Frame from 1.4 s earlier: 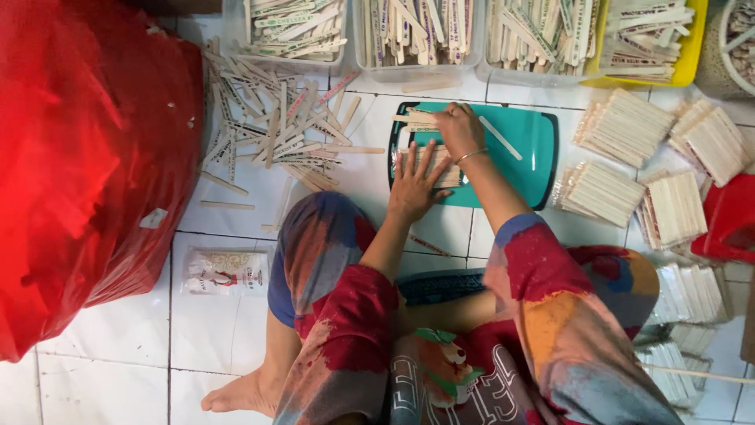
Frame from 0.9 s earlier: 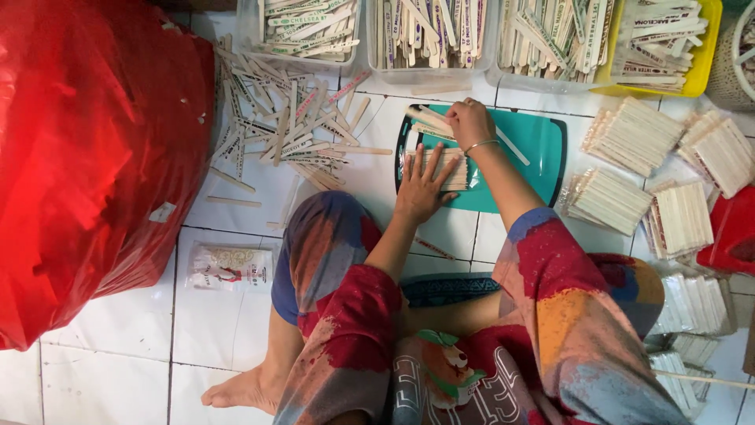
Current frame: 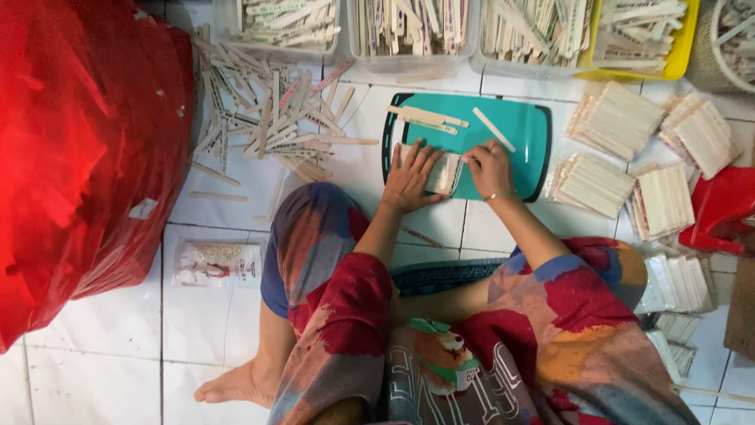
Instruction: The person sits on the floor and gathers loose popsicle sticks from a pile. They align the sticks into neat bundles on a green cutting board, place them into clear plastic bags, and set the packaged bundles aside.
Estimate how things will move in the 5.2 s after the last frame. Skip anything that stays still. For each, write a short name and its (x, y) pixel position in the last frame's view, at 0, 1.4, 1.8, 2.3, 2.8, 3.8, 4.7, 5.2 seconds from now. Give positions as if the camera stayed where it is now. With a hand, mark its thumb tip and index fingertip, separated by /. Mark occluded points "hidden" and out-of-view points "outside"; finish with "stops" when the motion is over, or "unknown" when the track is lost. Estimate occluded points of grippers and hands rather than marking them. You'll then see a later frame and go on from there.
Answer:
clear plastic bag of popsicle sticks: (432, 171) (435, 154) (434, 154) (431, 154) (431, 154) (426, 153) (426, 153) (428, 160)
popsicle stick with reddish print: (422, 237) (422, 237) (422, 237) (422, 237) (422, 237) (403, 229) (431, 176) (471, 170)
plain white stick: (494, 129) (494, 129) (494, 129) (494, 129) (494, 129) (350, 119) hidden hidden
left hand: (446, 201)/(443, 150) (433, 167)/(436, 153) (437, 169)/(439, 144) (440, 171)/(446, 142) (439, 170)/(449, 143) (362, 154)/(352, 110) (426, 166)/(419, 153) (444, 167)/(435, 135)
right hand: (467, 158)/(469, 156) (469, 173)/(474, 142) (468, 163)/(474, 141) (461, 155)/(473, 130) (458, 157)/(471, 128) (420, 232)/(418, 227) (445, 186)/(433, 174) (474, 174)/(471, 165)

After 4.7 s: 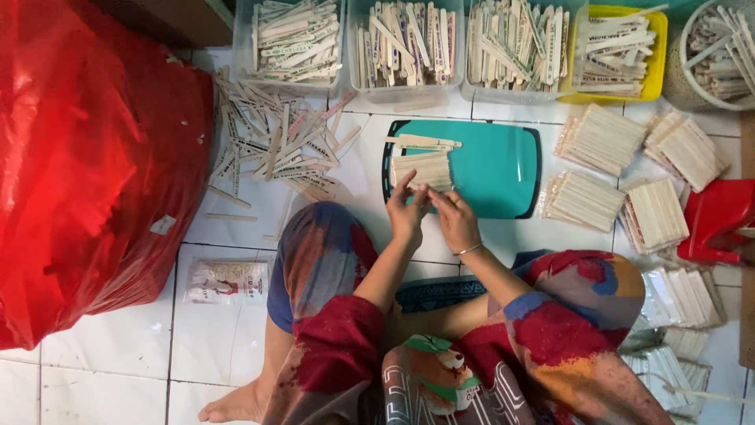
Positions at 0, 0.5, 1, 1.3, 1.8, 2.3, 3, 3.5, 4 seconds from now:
clear plastic bag of popsicle sticks: (421, 171) (424, 179) (425, 181) (425, 181) (421, 179) (422, 180) (424, 180) (457, 203) (471, 237)
popsicle stick with reddish print: (425, 191) (463, 186) (453, 191) (450, 193) (449, 193) (476, 193) hidden hidden hidden
left hand: (421, 184)/(414, 173) (439, 186)/(429, 157) (437, 195)/(434, 161) (437, 197)/(435, 162) (435, 198)/(434, 162) (429, 191)/(431, 164) (435, 197)/(433, 160) (457, 214)/(446, 192) (467, 236)/(465, 232)
right hand: (439, 202)/(428, 191) (468, 192)/(465, 183) (464, 194)/(462, 191) (466, 193)/(460, 191) (465, 193)/(453, 193) (487, 192)/(487, 187) (452, 199)/(453, 173) (469, 213)/(468, 204) (490, 239)/(485, 233)

